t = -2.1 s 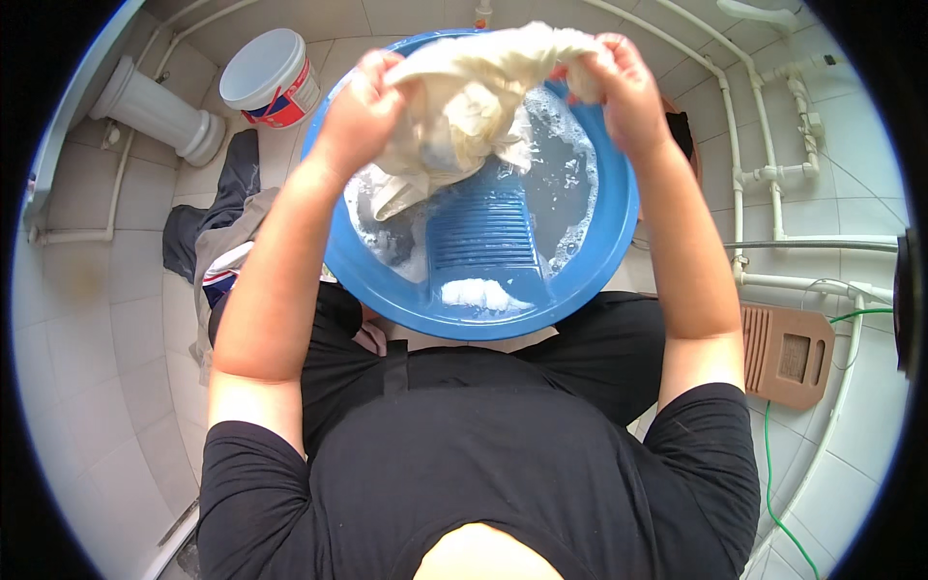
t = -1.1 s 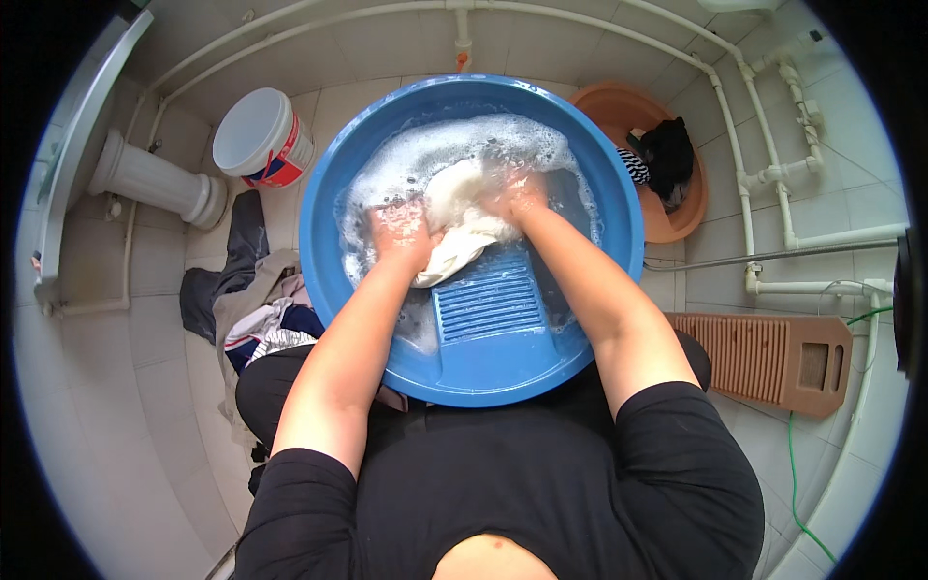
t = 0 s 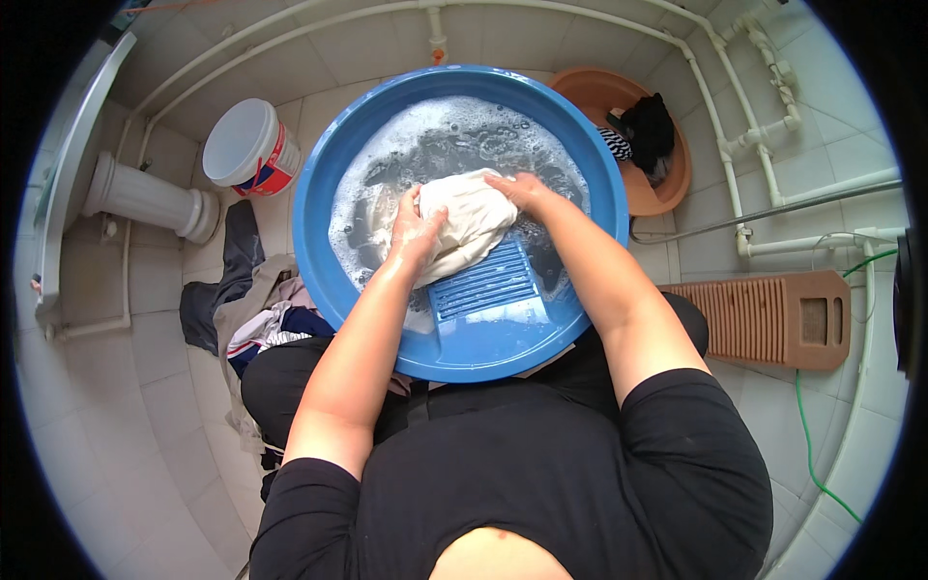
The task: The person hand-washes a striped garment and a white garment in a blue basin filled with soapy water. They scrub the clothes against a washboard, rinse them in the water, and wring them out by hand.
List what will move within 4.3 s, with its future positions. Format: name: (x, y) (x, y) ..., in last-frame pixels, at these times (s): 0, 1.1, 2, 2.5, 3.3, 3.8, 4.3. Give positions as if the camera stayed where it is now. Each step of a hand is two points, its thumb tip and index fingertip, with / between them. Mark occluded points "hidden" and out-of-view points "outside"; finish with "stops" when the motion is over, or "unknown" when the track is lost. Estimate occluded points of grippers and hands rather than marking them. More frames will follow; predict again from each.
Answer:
white garment: (461, 220) (466, 252) (445, 224) (434, 226) (438, 230) (426, 225) (459, 218)
left hand: (441, 207)/(425, 190) (461, 239)/(461, 231) (374, 206)/(407, 202) (379, 194)/(394, 185) (402, 201)/(429, 205) (360, 186)/(368, 168) (427, 207)/(412, 195)
right hand: (481, 182)/(505, 176) (502, 242)/(510, 220) (494, 182)/(499, 179) (458, 179)/(461, 166) (393, 255)/(402, 256) (508, 207)/(506, 193) (499, 204)/(515, 187)

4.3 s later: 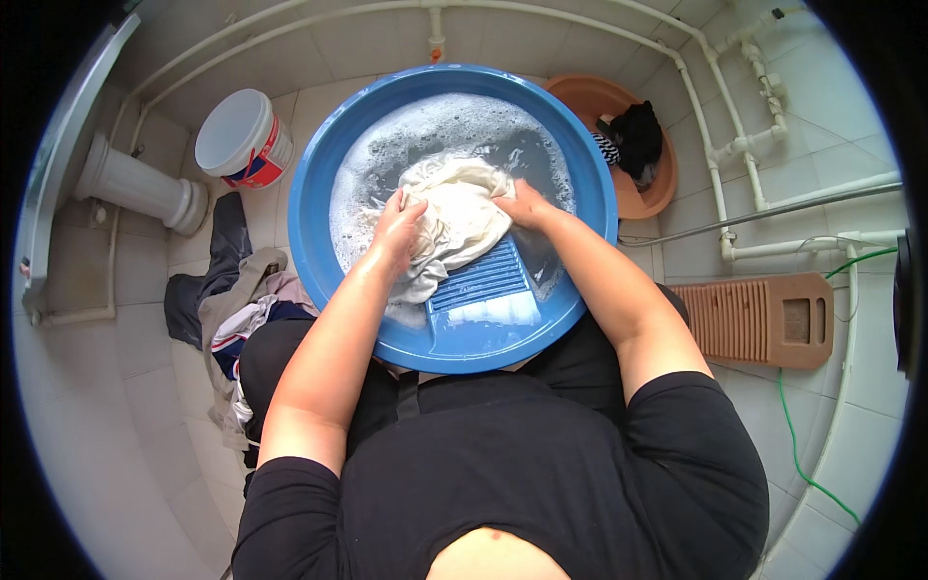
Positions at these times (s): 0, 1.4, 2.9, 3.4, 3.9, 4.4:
white garment: (454, 215) (464, 224) (465, 224) (446, 228) (448, 240) (465, 224)
left hand: (425, 201)/(409, 190) (428, 191)/(447, 192) (431, 189)/(448, 193) (398, 182)/(417, 175) (429, 196)/(453, 202) (434, 192)/(462, 196)
right hand: (494, 202)/(510, 187) (494, 153)/(510, 162) (493, 154)/(504, 169) (442, 192)/(440, 179) (424, 209)/(439, 208) (497, 165)/(515, 158)

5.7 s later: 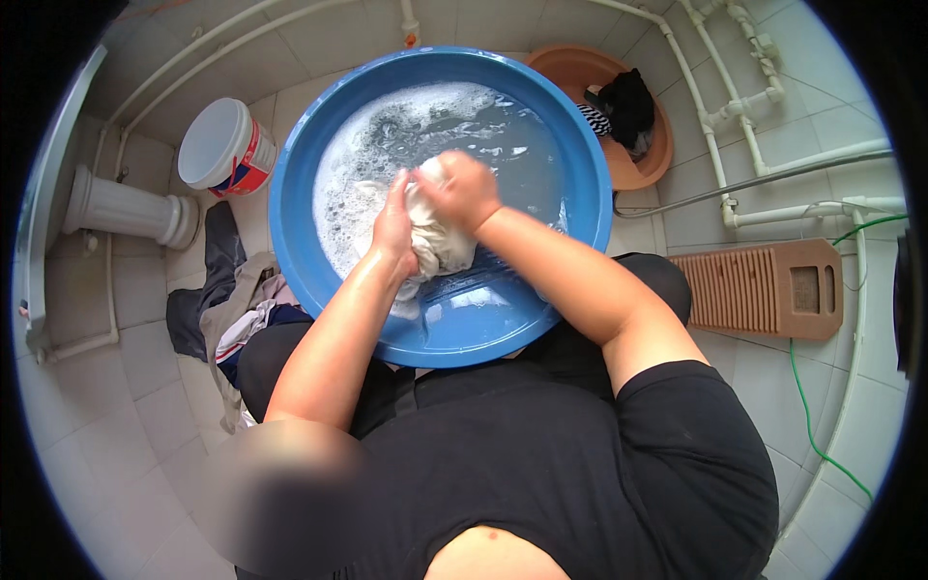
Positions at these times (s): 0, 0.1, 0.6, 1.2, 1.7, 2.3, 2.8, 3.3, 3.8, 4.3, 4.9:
white garment: (438, 232) (451, 218) (427, 226) (413, 221) (419, 194) (433, 166) (407, 165) (423, 154) (428, 185) (421, 202) (424, 194)
left hand: (410, 177)/(443, 186) (427, 182)/(442, 183) (374, 175)/(409, 167) (404, 190)/(424, 192) (366, 172)/(351, 160) (420, 219)/(409, 201) (416, 197)/(403, 185) (394, 179)/(404, 175) (396, 192)/(403, 193) (394, 182)/(416, 177) (396, 195)/(419, 201)
right hand: (418, 180)/(439, 176) (458, 146)/(477, 146) (418, 192)/(420, 178) (388, 233)/(404, 219) (493, 141)/(503, 146) (529, 107)/(512, 104) (470, 110)/(461, 115) (480, 90)/(484, 65) (501, 139)/(511, 130) (427, 174)/(431, 165) (380, 268)/(398, 265)

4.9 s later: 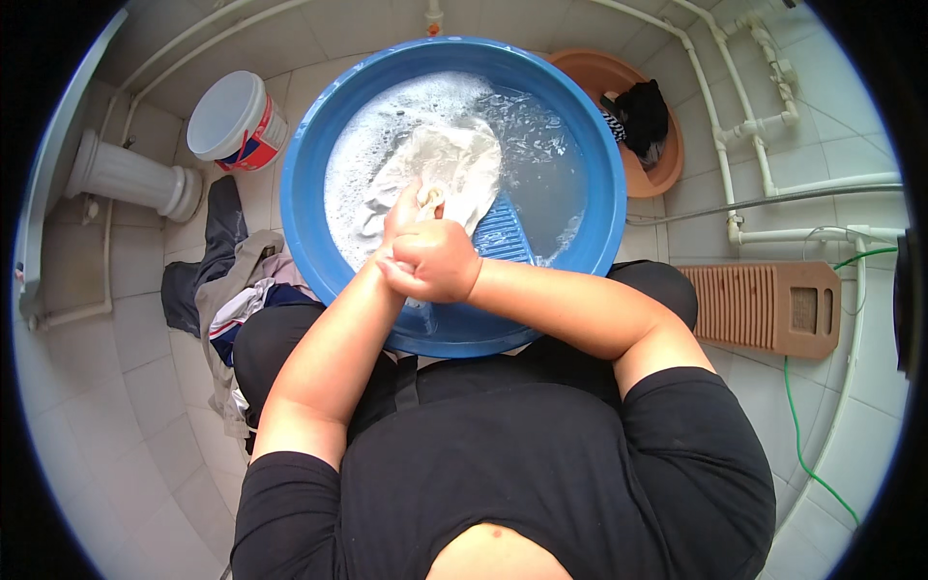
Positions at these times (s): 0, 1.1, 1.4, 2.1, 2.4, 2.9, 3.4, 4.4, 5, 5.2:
white garment: (442, 181) (457, 254) (464, 237) (464, 235) (463, 246) (461, 255) (466, 235) (462, 249) (466, 228) (461, 224)
left hand: (412, 180)/(434, 188) (470, 240)/(472, 238) (424, 214)/(405, 193) (401, 170)/(424, 169) (409, 175)/(429, 184) (416, 183)/(445, 185) (409, 183)/(421, 175) (418, 174)/(438, 177) (419, 165)/(453, 166) (401, 177)/(425, 173)
right hand: (394, 251)/(412, 250) (477, 189)/(471, 165) (500, 172)/(496, 143) (383, 257)/(400, 233) (409, 229)/(419, 217) (416, 197)/(427, 199) (494, 176)/(503, 165) (415, 233)/(420, 216) (492, 128)/(510, 130) (492, 162)/(512, 154)

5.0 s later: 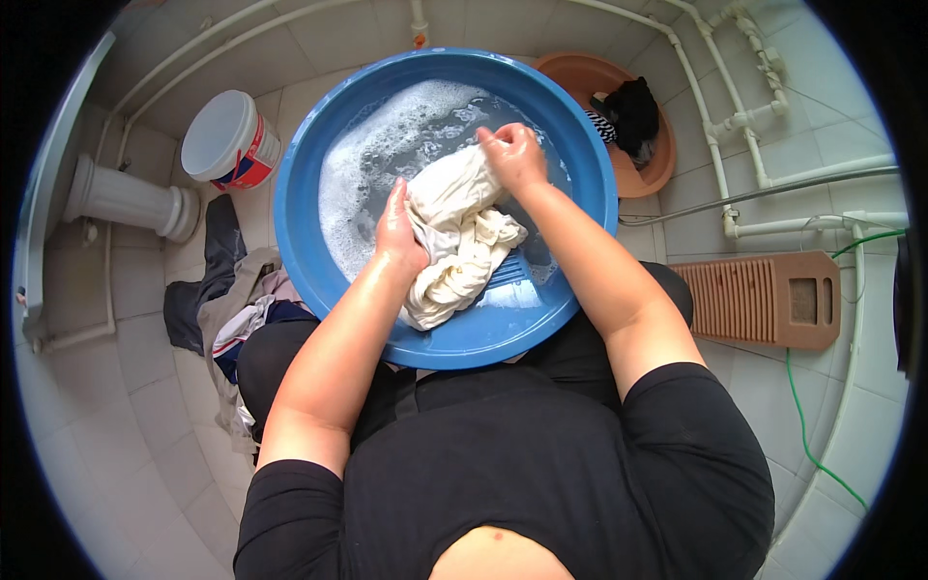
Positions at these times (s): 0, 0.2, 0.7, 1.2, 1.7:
white garment: (458, 239) (454, 235) (445, 247) (455, 255) (440, 222)
left hand: (408, 180)/(442, 179) (392, 191)/(416, 186) (392, 178)/(417, 182) (405, 186)/(428, 197) (395, 179)/(404, 170)
right hand: (479, 139)/(498, 138) (481, 172)/(502, 162) (399, 267)/(386, 230) (399, 238)/(407, 230) (476, 142)/(492, 128)

